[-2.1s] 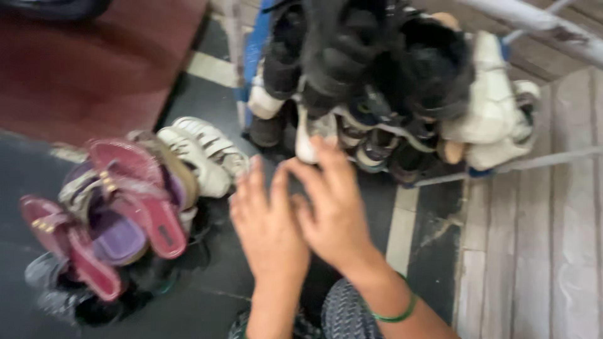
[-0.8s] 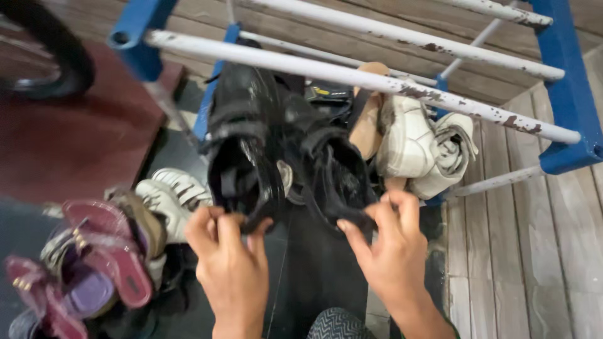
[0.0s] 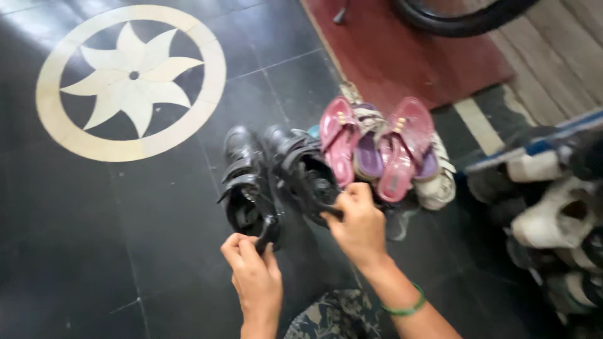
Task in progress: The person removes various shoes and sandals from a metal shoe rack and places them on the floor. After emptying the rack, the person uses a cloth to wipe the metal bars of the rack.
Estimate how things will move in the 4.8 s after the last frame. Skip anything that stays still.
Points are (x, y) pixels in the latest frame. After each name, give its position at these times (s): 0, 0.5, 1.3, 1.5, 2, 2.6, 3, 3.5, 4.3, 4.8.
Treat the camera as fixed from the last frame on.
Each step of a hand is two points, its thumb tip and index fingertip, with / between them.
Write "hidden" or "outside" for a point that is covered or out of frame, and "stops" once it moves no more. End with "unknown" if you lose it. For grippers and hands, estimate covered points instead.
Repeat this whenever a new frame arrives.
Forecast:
black velcro school shoe: (247, 186) (226, 190) (243, 181) stops
black velcro school shoe: (303, 174) (250, 170) (239, 166) stops
black Mary Jane shoe: (585, 130) (585, 130) (585, 130) (585, 130) outside (591, 128) (553, 151) (332, 138) (270, 166) (271, 165)
black Mary Jane shoe: outside outside outside outside outside outside outside (397, 127) (295, 149) (286, 145)
left hand: (269, 244)/(256, 239) (258, 224)/(250, 220) (347, 211)/(339, 176) (443, 211)/(449, 179) (582, 145)/outside (546, 169)/(557, 157) (495, 211)/(504, 200) (331, 202)/(321, 196) (294, 205)/(286, 187) (507, 231)/(524, 195)
right hand: (324, 212)/(337, 207) (267, 196)/(269, 189) (363, 193)/(371, 161) (452, 206)/(473, 177) (586, 177)/outside (588, 200)/outside (574, 240)/outside (387, 194)/(399, 184) (309, 200)/(305, 190) (529, 229)/(549, 205)

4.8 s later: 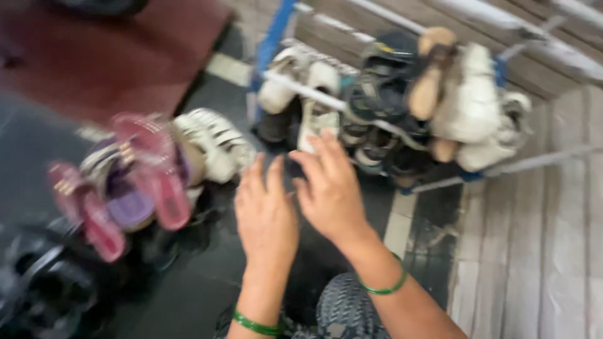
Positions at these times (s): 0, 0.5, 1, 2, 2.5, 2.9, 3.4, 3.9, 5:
white velcro sneaker: (469, 94) (481, 97) (482, 84) (491, 95) (385, 174) (132, 249) (42, 248) (48, 261) (48, 261)
white velcro sneaker: (504, 134) (504, 134) (504, 134) (511, 143) (456, 161) (227, 181) (93, 195) (105, 199) (105, 199)
dark sport sandal with yellow marks: (382, 80) (382, 80) (382, 80) (382, 80) (382, 80) (382, 80) (382, 80) (382, 80) (400, 79)
tan sandal with dark strap: (429, 73) (429, 73) (429, 73) (429, 73) (429, 73) hidden hidden hidden (439, 83)
left hand: (290, 193)/(275, 156) (487, 141)/(491, 104) (478, 138)/(485, 96) (483, 143)/(469, 120) (379, 234)/(349, 223) (182, 293)/(126, 322) (125, 266)/(97, 262) (156, 243)/(123, 221) (405, 127)/(406, 114)
right hand: (301, 180)/(296, 153) (485, 137)/(528, 120) (481, 119)/(494, 111) (493, 166)/(515, 157) (443, 220)/(468, 216) (247, 245)/(251, 231) (131, 241)/(118, 229) (159, 239)/(138, 207) (426, 129)/(461, 93)

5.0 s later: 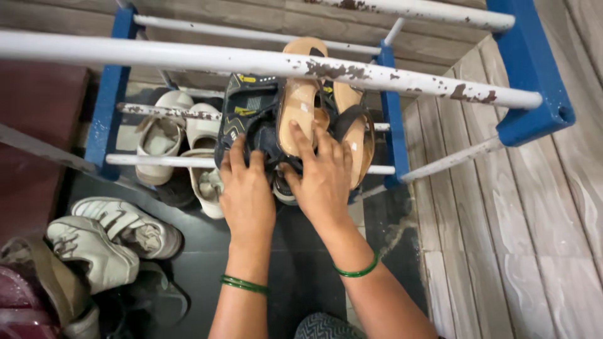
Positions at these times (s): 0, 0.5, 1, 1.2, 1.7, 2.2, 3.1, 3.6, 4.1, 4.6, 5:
dark sport sandal with yellow marks: (247, 118) (243, 116) (197, 124) (154, 155) outside outside outside outside stops
tan sandal with dark strap: (303, 99) (303, 92) (281, 115) (242, 134) (60, 247) outside hidden hidden outside stops
dark sport sandal with yellow marks: (325, 104) (325, 104) (325, 104) (325, 104) (325, 104) (325, 104) (325, 104) (325, 104) (270, 142) (276, 140) (265, 179)
tan sandal with dark strap: (353, 132) (353, 132) (353, 132) (353, 132) (353, 132) (353, 132) (353, 132) (353, 132) (338, 130) (344, 133) (355, 130)
left hand: (263, 171)/(259, 157) (255, 161)/(245, 155) (210, 183)/(198, 181) (172, 228)/(158, 230) outside outside outside (72, 328)/(16, 307) (314, 211)/(289, 172) (312, 194)/(306, 186) (292, 228)/(286, 217)
right hand: (283, 167)/(295, 123) (304, 143)/(302, 126) (282, 178)/(283, 161) (249, 221)/(247, 208) outside outside (58, 326)/(52, 293) (106, 312)/(89, 262) (324, 189)/(340, 154) (325, 173)/(345, 146) (335, 199)/(351, 176)

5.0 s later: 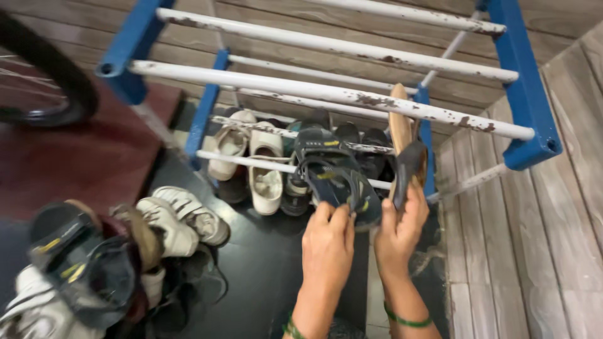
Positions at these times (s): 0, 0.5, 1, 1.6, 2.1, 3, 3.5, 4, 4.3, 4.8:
dark sport sandal with yellow marks: (334, 174) (174, 329) outside outside outside stops
tan sandal with dark strap: (405, 151) (245, 223) outside outside (12, 305) stops
white Mary Jane shoe: (266, 169) (266, 169) (266, 169) (266, 169) (266, 169) (260, 160) (245, 196) (157, 239) (37, 271) (1, 294)
left hand: (350, 219)/(346, 210) outside outside outside (76, 338)/(2, 333) (273, 211)/(263, 191) (253, 233)/(245, 227) (180, 305)/(173, 300) outside outside/(39, 332)
right hand: (387, 202)/(403, 184) (233, 333)/(233, 297) outside outside (98, 327)/(78, 283) (282, 218)/(280, 189) (260, 234)/(255, 204) (186, 301)/(182, 281) (95, 329)/(88, 302) (73, 335)/(41, 314)

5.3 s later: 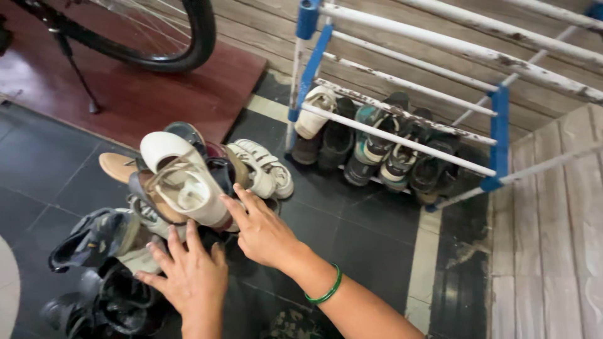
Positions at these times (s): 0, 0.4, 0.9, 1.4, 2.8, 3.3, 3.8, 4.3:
grey sneaker with white trim: (405, 149) (405, 149) (419, 144) (416, 160) outside (107, 338) (102, 332) (102, 332)
black lace-up shoe: (433, 165) (433, 165) (449, 154) (453, 170) outside (118, 315) (116, 309) (116, 309)
left hand: (218, 246)/(187, 223) (372, 217)/(366, 190) (414, 178)/(413, 164) (409, 197)/(411, 190) outside outside (193, 335)/(170, 325) (360, 200)/(354, 174)
right hand: (243, 232)/(225, 194) (375, 207)/(381, 178) (435, 196)/(440, 179) (441, 211)/(447, 212) outside outside (196, 334)/(170, 308) (364, 195)/(369, 168)

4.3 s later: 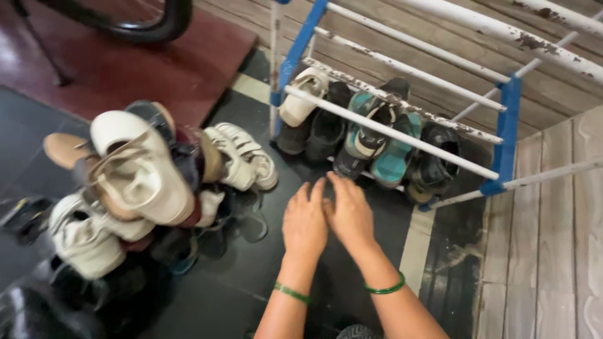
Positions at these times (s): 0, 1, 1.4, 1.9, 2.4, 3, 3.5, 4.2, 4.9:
white Mary Jane shoe: (141, 169) (141, 169) (141, 169) (141, 169) (142, 169) outside (20, 300) (7, 303) (5, 307)
grey sneaker with white trim: (379, 121) (346, 139) (331, 149) (309, 170) (231, 176) (100, 202) (64, 239) (33, 240) (73, 257)
left hand: (322, 206)/(317, 179) (344, 175)/(339, 157) (330, 196)/(323, 182) (313, 236)/(311, 215) (171, 212)/(143, 198) outside (84, 327)/(75, 313) (109, 314)/(56, 299) (125, 305)/(76, 283)
right hand: (326, 201)/(332, 173) (372, 180)/(384, 163) (362, 170)/(374, 143) (321, 203)/(321, 191) (253, 210)/(249, 192) (162, 232)/(154, 213) (104, 266)/(121, 224) (100, 298)/(103, 233) (121, 295)/(125, 238)

